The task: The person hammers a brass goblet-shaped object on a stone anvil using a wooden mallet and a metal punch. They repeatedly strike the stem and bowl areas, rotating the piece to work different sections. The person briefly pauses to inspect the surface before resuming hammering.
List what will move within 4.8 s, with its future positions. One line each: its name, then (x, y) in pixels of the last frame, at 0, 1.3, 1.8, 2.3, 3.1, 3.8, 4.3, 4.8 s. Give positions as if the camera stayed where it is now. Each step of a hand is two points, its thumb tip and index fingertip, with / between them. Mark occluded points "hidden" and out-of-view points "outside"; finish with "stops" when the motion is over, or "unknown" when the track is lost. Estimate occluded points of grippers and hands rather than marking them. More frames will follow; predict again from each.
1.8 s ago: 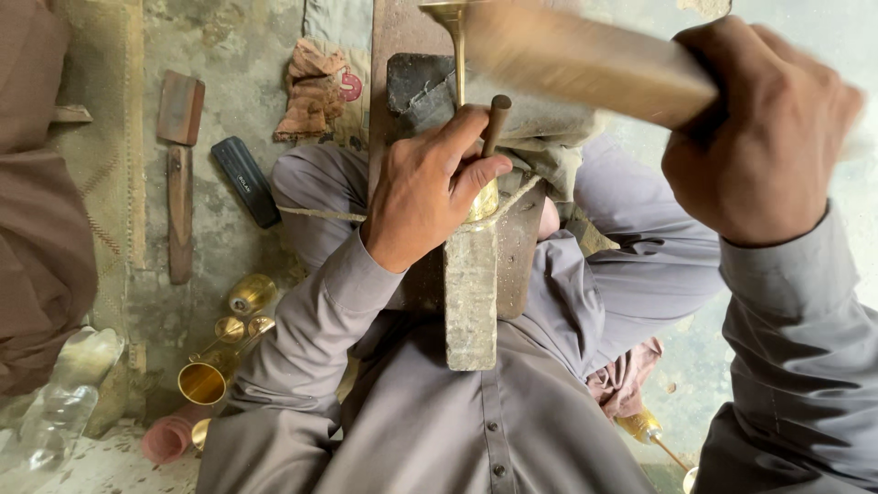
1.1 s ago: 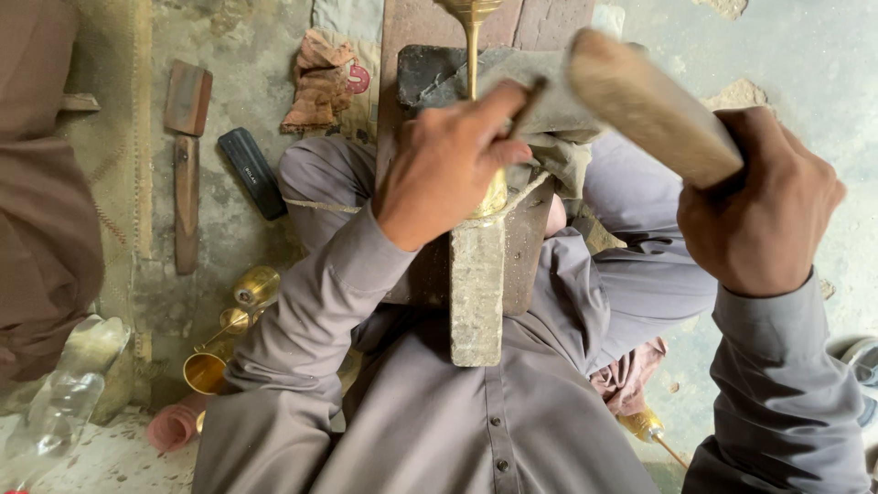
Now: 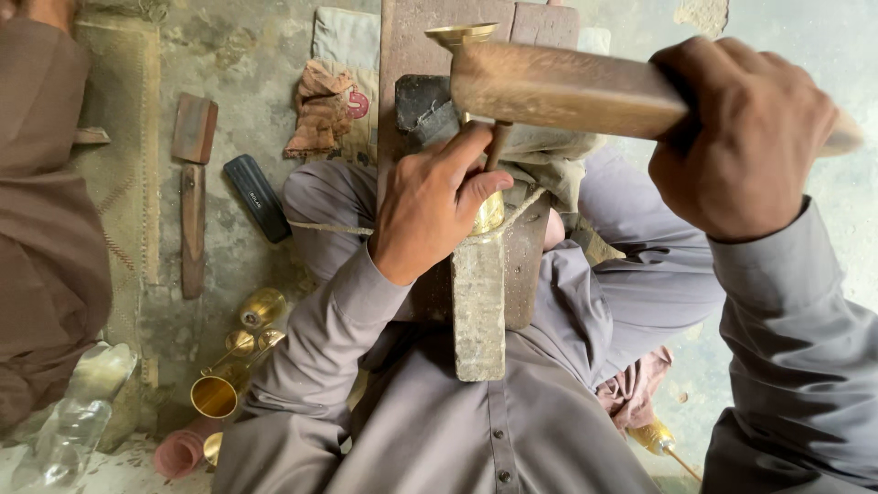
wooden mallet: (638, 100) (629, 107) (681, 215) (705, 199) (756, 149) (741, 136) (687, 143) (708, 108)
metal punch: (495, 148) (483, 147) (513, 138) (548, 147) (548, 147) (544, 142) (542, 144) (540, 136)
long-stemmed brass goblet: (466, 121) (464, 119) (469, 115) (465, 106) stops
left hand: (515, 175)/(491, 132) (510, 177)/(480, 148) (532, 176)/(508, 128) (545, 186)/(542, 138) (543, 176)/(546, 129) (543, 179)/(543, 124) (545, 181)/(536, 131) (540, 176)/(537, 121)
right hand: (692, 113)/(668, 80) (690, 122)/(671, 90) (624, 263)/(651, 250) (675, 250)/(710, 211) (708, 200)/(741, 148) (686, 191)/(723, 150) (704, 184)/(713, 145) (708, 180)/(730, 128)

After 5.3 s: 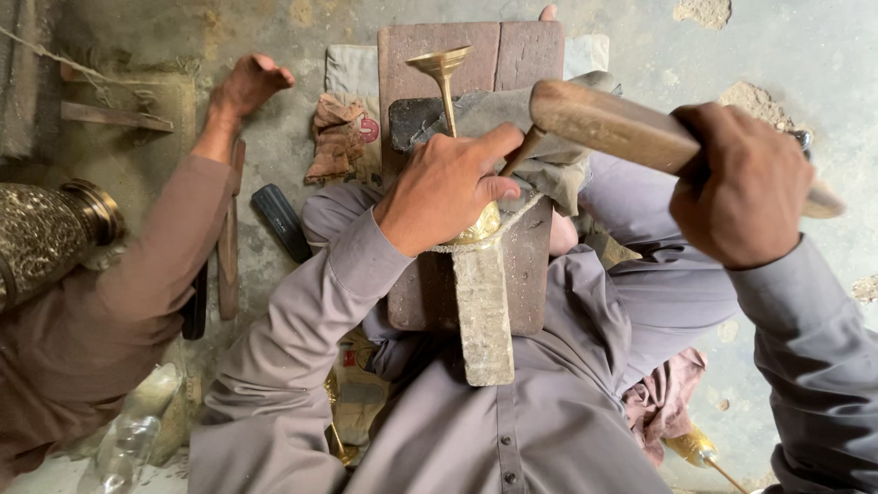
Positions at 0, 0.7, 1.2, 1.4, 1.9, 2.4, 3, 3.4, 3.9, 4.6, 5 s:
wooden mallet: (665, 144) (717, 73) (697, 61) (672, 114) (679, 108) (653, 67) (678, 74) (725, 2) outside (655, 62) (663, 32)
metal punch: (519, 155) (516, 154) (509, 148) (506, 151) (507, 151) (507, 146) (503, 145) (506, 139) (499, 138) (504, 144) (491, 141)
left hand: (524, 189)/(507, 145) (526, 188)/(507, 145) (523, 184)/(497, 143) (518, 184)/(502, 139) (523, 183)/(499, 142) (520, 181)/(504, 129) (519, 177)/(500, 126) (522, 174)/(495, 132) (520, 171)/(492, 131) (520, 174)/(495, 132) (512, 167)/(483, 124)
right hand: (711, 153)/(693, 123) (676, 159)/(701, 99) (697, 128)/(704, 70) (718, 124)/(686, 90) (714, 102)/(688, 70) (708, 102)/(666, 58) (727, 60)/(686, 38) (682, 83)/(677, 3) (688, 65)/(681, 15) (724, 53)/(690, 12) (756, 35)/(706, 4)

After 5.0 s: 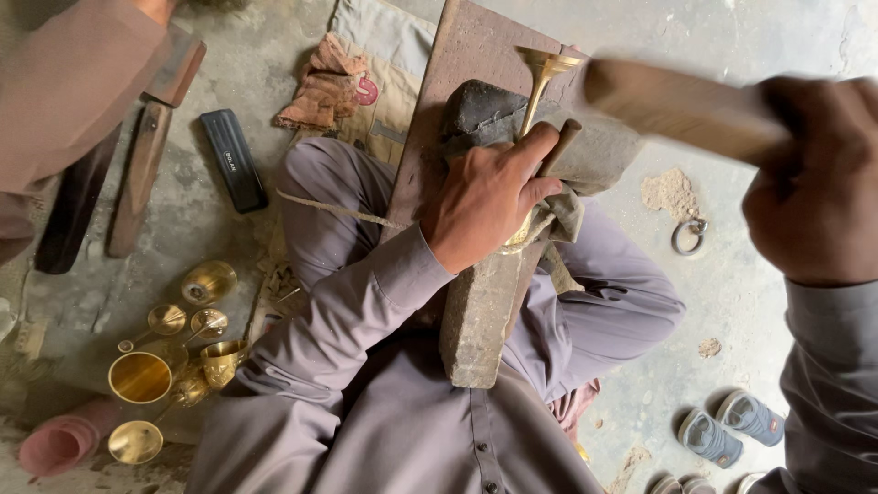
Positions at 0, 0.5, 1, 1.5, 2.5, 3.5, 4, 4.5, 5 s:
wooden mallet: (727, 121) (713, 136) (822, 110) (821, 105) (704, 126) (842, 103) (702, 129) (791, 88) (820, 98)
metal punch: (556, 151) (554, 154) (553, 150) (549, 151) (537, 163) (535, 161) (525, 170) stops
long-stemmed brass goblet: (524, 133) (526, 131) (530, 126) (529, 126) (524, 129) (527, 134) (522, 213) (526, 129) (523, 132)
left hand: (565, 182)/(555, 133) (562, 183)/(547, 150) (558, 177)/(547, 142) (558, 182)/(546, 139) (553, 182)/(534, 147) (549, 183)/(533, 149) (548, 183)/(519, 167) (543, 179)/(521, 158) (541, 183)/(520, 165)
right hand: (787, 153)/(777, 116) (784, 168)/(762, 126) (760, 148)/(789, 109) (776, 145)/(773, 97) (773, 142)/(773, 99) (771, 145)/(778, 107) (764, 132)/(736, 84) (756, 144)/(761, 93) (770, 135)/(740, 100)

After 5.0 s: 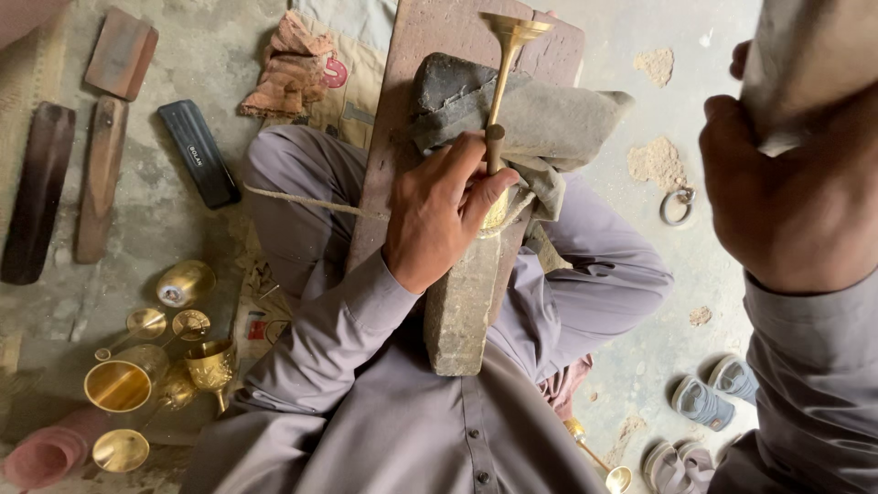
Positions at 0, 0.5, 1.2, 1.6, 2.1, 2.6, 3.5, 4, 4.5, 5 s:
wooden mallet: (809, 69) (660, 119) (808, 83) (804, 95) (648, 97) (714, 221) (638, 304) (798, 161) (634, 176) (653, 187)
metal punch: (494, 152) (489, 164) (485, 166) (482, 158) (481, 163) (412, 180) (492, 179) (542, 183) (531, 189) (507, 187)
long-stemmed brass goblet: (492, 118) (494, 208) (492, 129) (494, 128) (497, 196) (497, 130) (502, 135) (511, 141) (507, 234) (504, 227)
left hand: (514, 173)/(491, 154) (513, 173)/(485, 166) (507, 183)/(489, 169) (505, 176)/(487, 167) (505, 177)/(484, 170) (448, 188)/(427, 187) (508, 201)/(506, 155) (551, 212)/(548, 166) (545, 204)/(527, 182) (525, 203)/(514, 179)
right hand: (755, 111)/(722, 75) (740, 129)/(731, 81) (742, 127)/(743, 38) (713, 131)/(741, 77) (712, 132)/(689, 76) (715, 237)/(749, 218) (598, 304)/(616, 298) (681, 229)/(730, 191) (684, 203)/(687, 185) (665, 209)/(707, 186)

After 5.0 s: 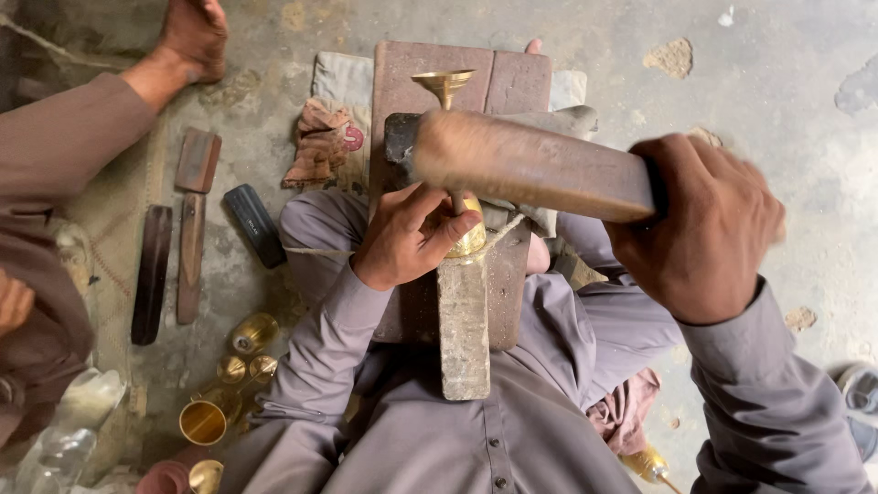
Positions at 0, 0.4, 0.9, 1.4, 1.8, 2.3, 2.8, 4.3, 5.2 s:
wooden mallet: (583, 176) (545, 137) (585, 210) (662, 214) (663, 162) (589, 191) (679, 156) (600, 189) (593, 185)
metal punch: (457, 203) (455, 192) (455, 203) (497, 191) (515, 193) (511, 200) (515, 194) (505, 201) (499, 199)
long-stemmed brass goblet: (466, 239) (448, 163) (460, 236) (451, 160) (455, 160) (455, 158) (459, 159) (463, 161) (464, 170)
left hand: (475, 214)/(464, 195) (470, 215)/(463, 195) (470, 212)/(466, 188) (506, 222)/(500, 170) (512, 220)/(516, 176) (512, 228)/(517, 178) (513, 220)/(515, 176) (513, 220)/(509, 182) (511, 217)/(497, 180)
right hand: (602, 194)/(634, 162) (578, 181)/(607, 163) (618, 228)/(641, 222) (601, 275)/(636, 238) (605, 233)/(639, 193) (626, 238)/(632, 197) (633, 224)/(653, 182) (658, 200)/(648, 181) (653, 197)/(648, 181)

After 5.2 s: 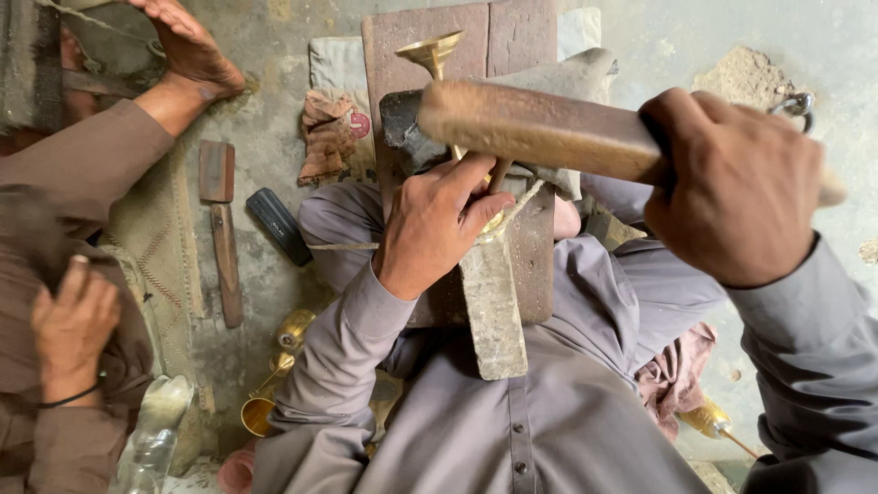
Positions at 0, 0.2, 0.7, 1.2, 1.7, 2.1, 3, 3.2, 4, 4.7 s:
wooden mallet: (604, 141) (683, 84) (581, 112) (580, 99) (578, 98) (600, 134) (697, 94) (686, 80) (707, 74) (736, 76)
metal punch: (497, 177) (496, 162) (486, 167) (487, 166) (483, 172) (477, 179) (514, 156) stops
long-stemmed brass goblet: (456, 151) (456, 135) (452, 140) (455, 134) (460, 132) (489, 189) (462, 131) stops
left hand: (513, 195)/(492, 156) (512, 188)/(489, 151) (507, 192)/(484, 154) (507, 187)/(483, 155) (507, 196)/(481, 175) (504, 192)/(476, 179) (536, 183)/(522, 132) (535, 181)/(524, 133) stops
right hand: (678, 144)/(669, 127) (658, 144)/(682, 108) (655, 131)/(648, 102) (644, 139)/(657, 104) (646, 141)/(664, 106) (635, 147)/(663, 120) (647, 151)/(692, 131) (641, 135)/(667, 112) (639, 134)/(664, 99) (657, 128)/(680, 105)

